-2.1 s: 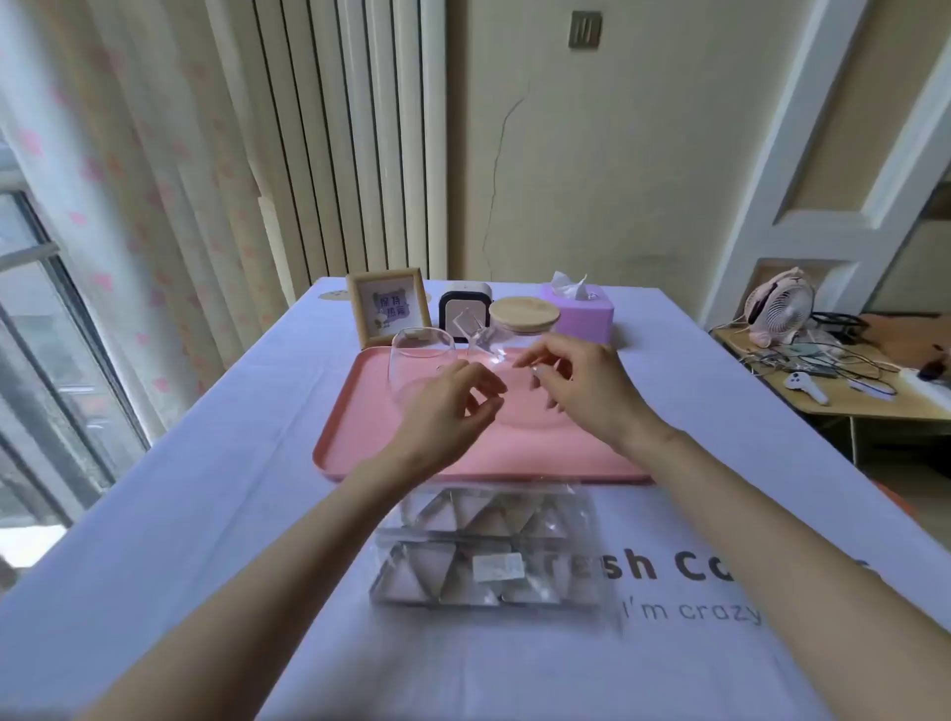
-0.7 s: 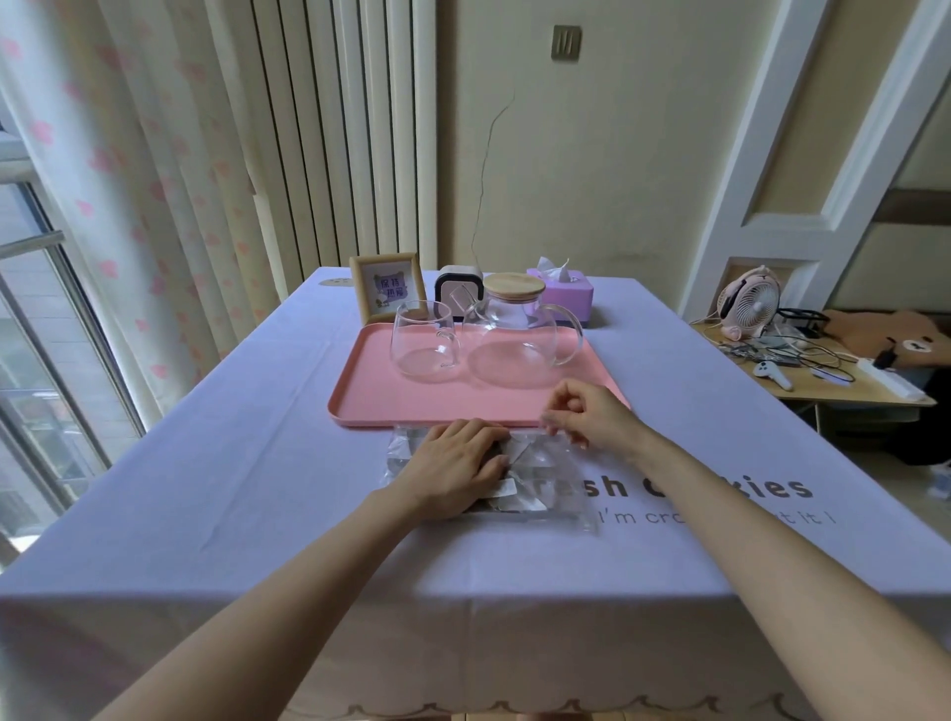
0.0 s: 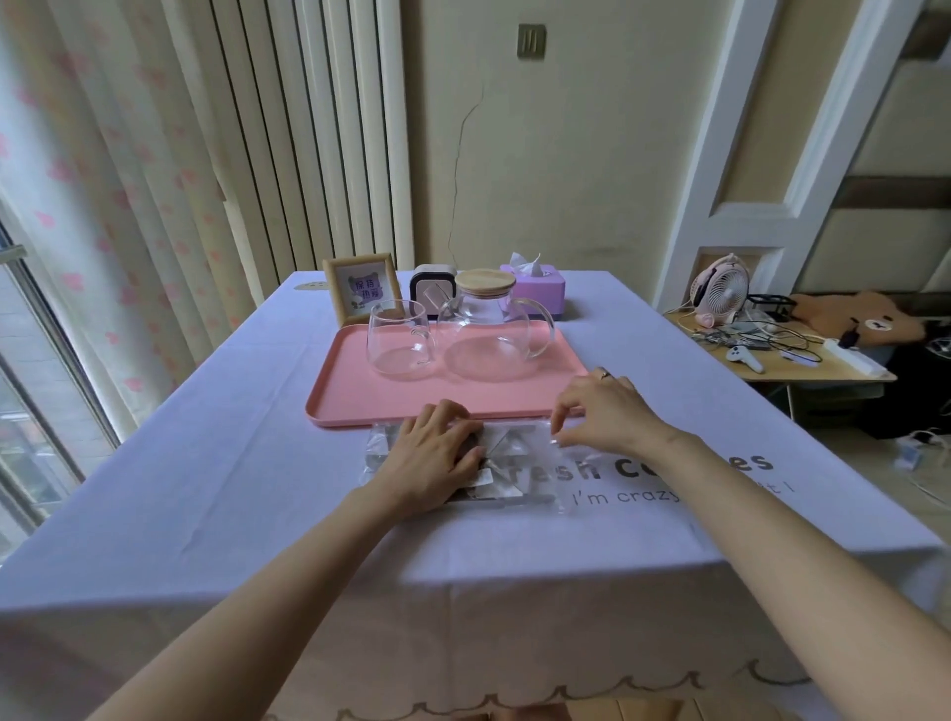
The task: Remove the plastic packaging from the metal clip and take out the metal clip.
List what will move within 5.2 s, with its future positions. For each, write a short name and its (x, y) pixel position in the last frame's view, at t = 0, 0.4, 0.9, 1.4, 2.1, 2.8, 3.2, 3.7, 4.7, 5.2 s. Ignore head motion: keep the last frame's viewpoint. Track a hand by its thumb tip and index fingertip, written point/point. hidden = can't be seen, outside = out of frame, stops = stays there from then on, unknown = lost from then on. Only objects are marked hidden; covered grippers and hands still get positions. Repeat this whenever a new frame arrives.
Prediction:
large clear plastic bag with white label: (483, 468) (469, 466) (464, 464) (363, 460) (369, 464) (351, 452) (350, 454) (273, 424) (259, 453) (206, 445)
set of triangular metal clips: (502, 443) (463, 440) (457, 439) (508, 433) (459, 436) (459, 436) (459, 436) (476, 434) (465, 440) (465, 440)
set of triangular metal clips: (487, 483) (487, 483) (487, 483) (352, 481) (348, 492) (428, 486) (418, 494) (418, 494) (403, 481) (425, 481)
narrow clear plastic sleeve: hidden (478, 439) (473, 437) (516, 433) (467, 434) (467, 434) (467, 435) (479, 433) (471, 441) (471, 441)
narrow clear plastic sleeve: (468, 486) (468, 486) (468, 486) (371, 481) (369, 490) (442, 485) (430, 494) (430, 494) (414, 480) (436, 480)
left hand: (483, 450)/(479, 425) (362, 420)/(341, 415) (352, 427)/(346, 436) (264, 417)/(247, 422) (268, 431)/(246, 452) (222, 415)/(201, 424) (297, 407)/(252, 362) (158, 388)/(180, 358) (319, 502)/(270, 441) (294, 419)/(238, 440)
right hand: (552, 436)/(553, 431) (564, 450)/(575, 454) (556, 453)/(550, 448) (583, 435)/(592, 426) (460, 462)/(459, 468) (529, 459)/(544, 462) (531, 427)/(566, 438) (570, 433)/(573, 434) (460, 499)/(486, 462) (487, 496)/(499, 449)

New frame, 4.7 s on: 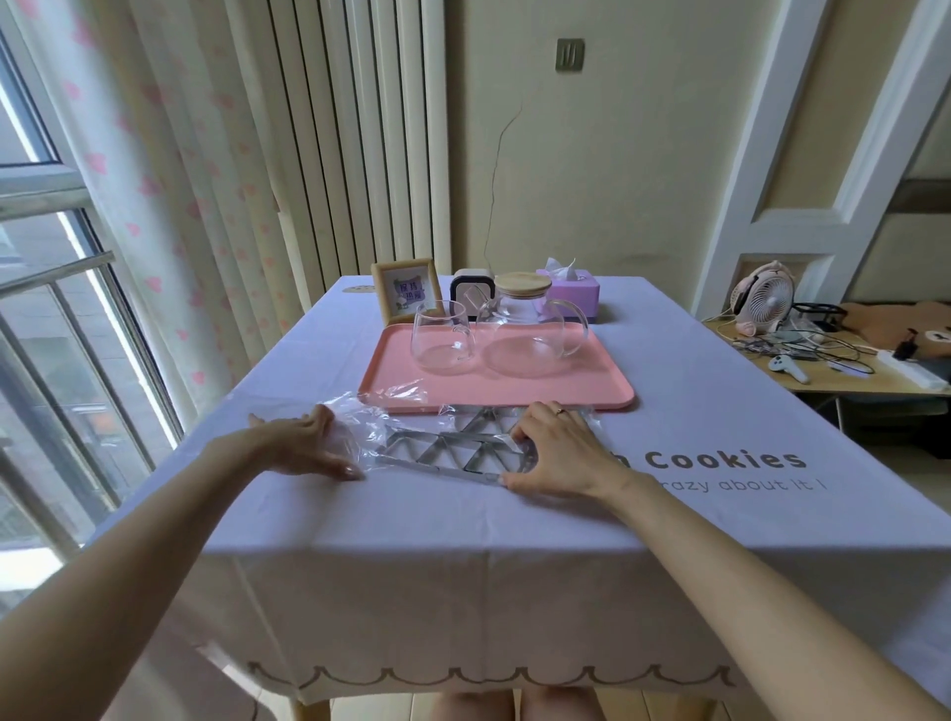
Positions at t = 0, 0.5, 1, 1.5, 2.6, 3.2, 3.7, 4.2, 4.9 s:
large clear plastic bag with white label: (319, 431) (273, 424) (260, 434) stops
set of triangular metal clips: (495, 421) (495, 421) (495, 421) (495, 421) (545, 421) (536, 422) (533, 426) (521, 426) (506, 406)
set of triangular metal clips: (450, 453) (469, 457) (498, 455) stops
narrow clear plastic sleeve: (501, 419) (501, 419) (501, 419) (501, 419) (555, 420) (549, 421) (549, 426) (532, 426) (519, 409)
narrow clear plastic sleeve: (459, 455) (478, 458) (511, 460) stops
left hand: (371, 477)/(325, 425) (348, 405)/(298, 422) (494, 463)/(491, 438) (495, 469)/(495, 436) (541, 426)/(539, 410) (538, 426)/(538, 406) (522, 405)/(518, 389) (449, 412)/(427, 414) (453, 364)/(442, 379)
right hand: (497, 481)/(521, 449) (522, 478)/(534, 438) (525, 445)/(523, 441) (577, 391)/(575, 407) (565, 416)/(559, 410) (583, 404)/(586, 399) (613, 424)/(620, 425) (618, 419)/(600, 422) (611, 423)/(590, 420)

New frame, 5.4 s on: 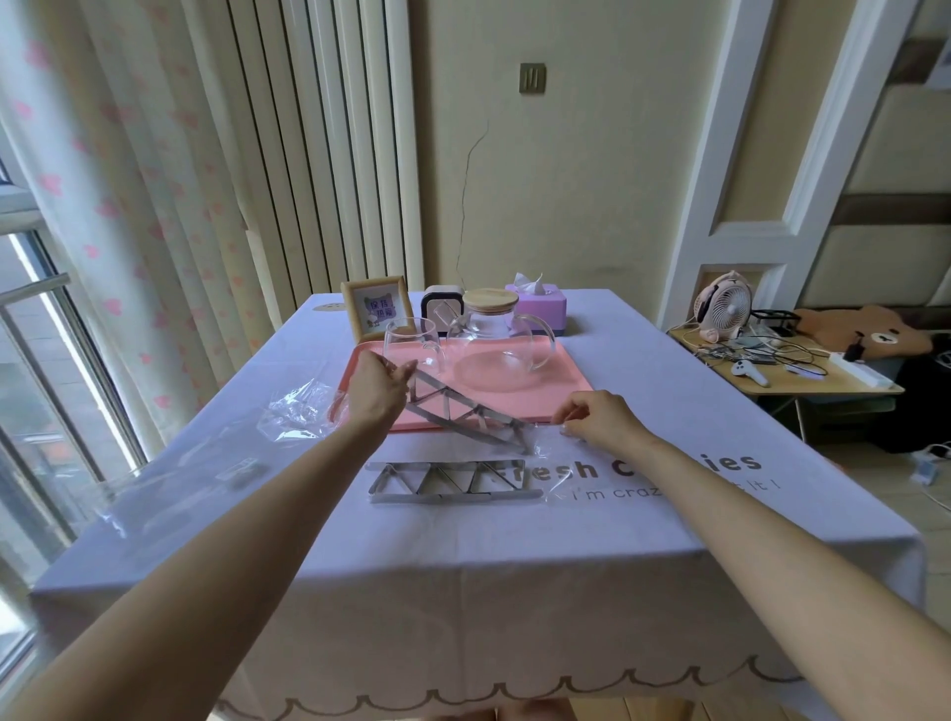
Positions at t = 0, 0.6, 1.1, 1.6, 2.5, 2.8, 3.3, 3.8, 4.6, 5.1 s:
set of triangular metal clips: (465, 412) (471, 410) (473, 388) (478, 401) (485, 375) (494, 371) (483, 378) (495, 372) (503, 381) (473, 437)
narrow clear plastic sleeve: (478, 416) (477, 411) (476, 389) (478, 400) (459, 341) (468, 327) (447, 337) (470, 293) (491, 225) (442, 239)
left hand: (417, 362)/(402, 376) (420, 371)/(415, 380) (403, 350)/(404, 357) (398, 351)/(404, 356) (441, 316)/(443, 324) (458, 297)/(460, 307) (463, 329)/(457, 335) (484, 314)/(476, 322) (507, 346)/(496, 331) (494, 373)/(485, 365)
right hand: (571, 430)/(556, 425) (546, 446)/(552, 447) (547, 417)/(550, 416) (546, 428)/(548, 430) (546, 414)/(540, 401) (519, 395)/(514, 373) (516, 393)/(514, 385) (496, 320)/(495, 320) (500, 292)/(501, 294) (488, 318)/(487, 319)

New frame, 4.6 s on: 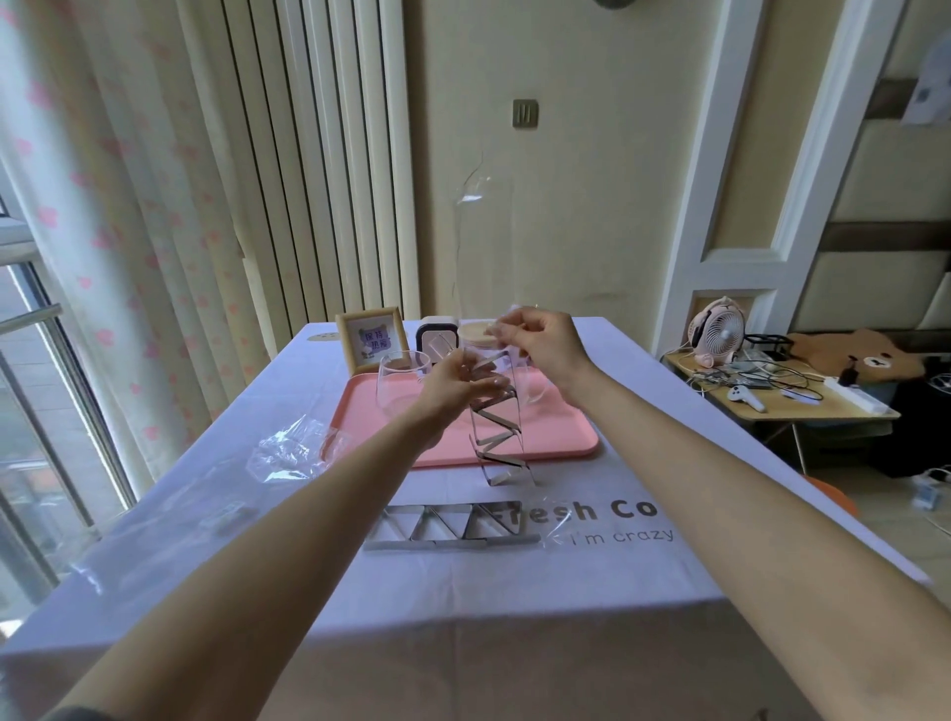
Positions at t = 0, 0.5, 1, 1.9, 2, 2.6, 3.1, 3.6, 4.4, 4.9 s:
set of triangular metal clips: (498, 433) (540, 476) stops
set of triangular metal clips: (450, 525) (450, 525) (450, 525) (450, 525) (450, 525) (459, 509) (448, 492) (443, 472) (451, 423) (477, 427)
narrow clear plastic sleeve: (484, 268) (435, 281) (471, 286) (260, 448) stops
narrow clear plastic sleeve: (468, 526) (468, 526) (468, 526) (468, 526) (468, 526) (474, 511) (464, 494) (459, 476) (462, 437) (475, 439)
left hand: (502, 384)/(490, 368) (489, 411)/(480, 402) (468, 419)/(454, 414) (341, 416)/(380, 459) (387, 415)/(396, 464) (414, 534)/(403, 489) (405, 516)/(402, 474) (399, 491)/(400, 441) (407, 361)/(405, 361) (486, 345)/(477, 344)
right hand: (494, 331)/(495, 332) (482, 356)/(482, 357) (476, 366)/(477, 372) (513, 479)/(484, 476) (512, 473)/(490, 467) (521, 537)/(488, 490) (530, 475)/(515, 482) (522, 491)/(519, 477) (495, 453)/(494, 436) (488, 336)/(488, 338)

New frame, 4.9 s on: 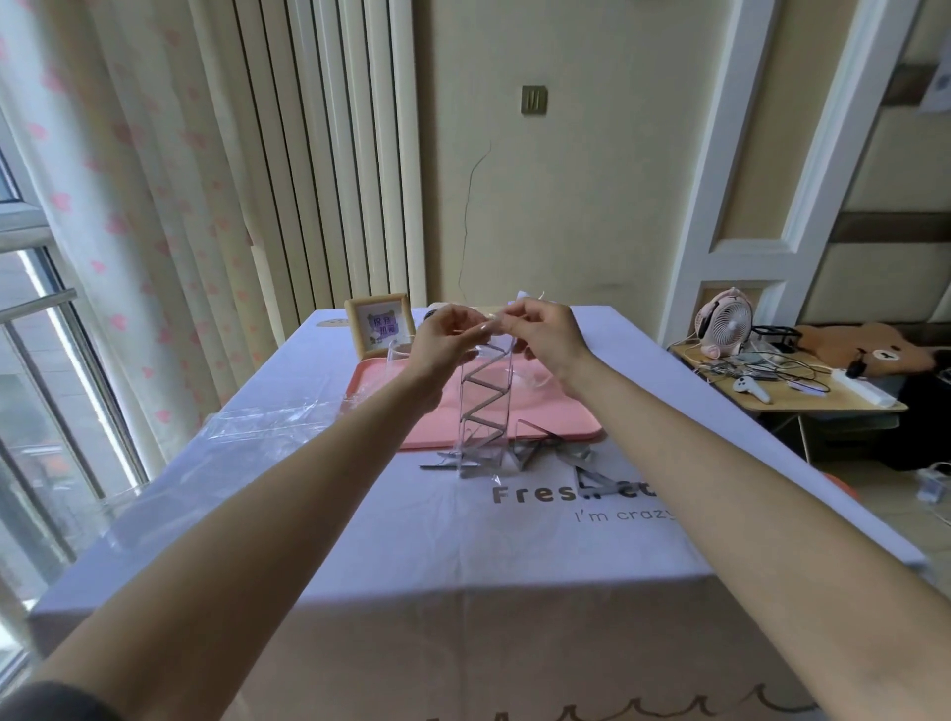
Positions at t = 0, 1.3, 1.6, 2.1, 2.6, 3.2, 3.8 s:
set of triangular metal clips: (484, 407) (491, 370) (490, 380) (487, 391) (489, 371) (491, 373) (485, 402)
narrow clear plastic sleeve: (483, 419) (489, 397) (488, 397) (487, 402) (488, 389) (491, 369) (489, 364)
left hand: (494, 327)/(486, 326) (490, 445)/(483, 434) (491, 443)/(485, 434) (486, 448)/(486, 442) (486, 453)/(482, 431) (479, 465)/(474, 438) (482, 455)/(477, 442)
right hand: (496, 318)/(496, 321) (506, 292)/(510, 289) (490, 300)/(495, 298) (482, 325)/(484, 305) (496, 295)/(499, 291) (515, 273)/(513, 266) (486, 293)/(502, 280)

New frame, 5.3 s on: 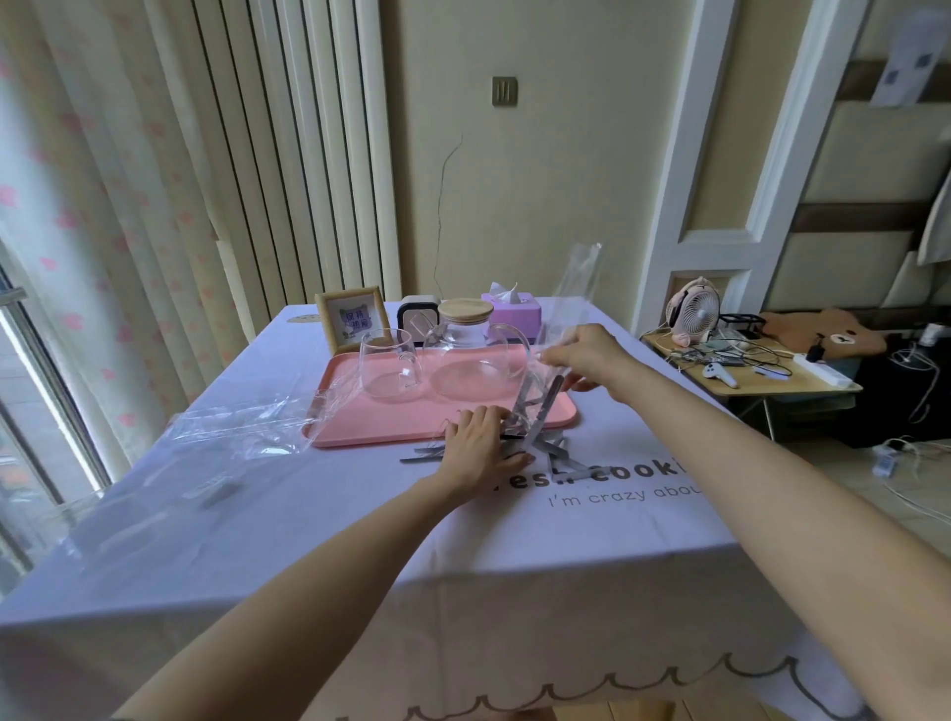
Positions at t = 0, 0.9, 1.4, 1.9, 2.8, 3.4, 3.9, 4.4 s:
set of triangular metal clips: (535, 406) (539, 418) (535, 430) (534, 434) (540, 440) (450, 469) stops
narrow clear plastic sleeve: (566, 320) (580, 330) (568, 307) (567, 286) (541, 266) (482, 268) (328, 313) (264, 399)
left hand: (526, 450)/(505, 416) (525, 460)/(499, 421) (534, 463)/(509, 416) (546, 458)/(524, 414) (537, 429)/(524, 416) (497, 361)/(474, 344) (302, 377)/(322, 367) (258, 443)/(246, 431)
right hand: (542, 362)/(557, 359) (562, 382)/(568, 371) (551, 367)/(556, 362) (560, 377)/(561, 374) (561, 355)/(563, 353) (520, 340)/(532, 320) (378, 382)/(386, 354) (371, 429)/(357, 420)

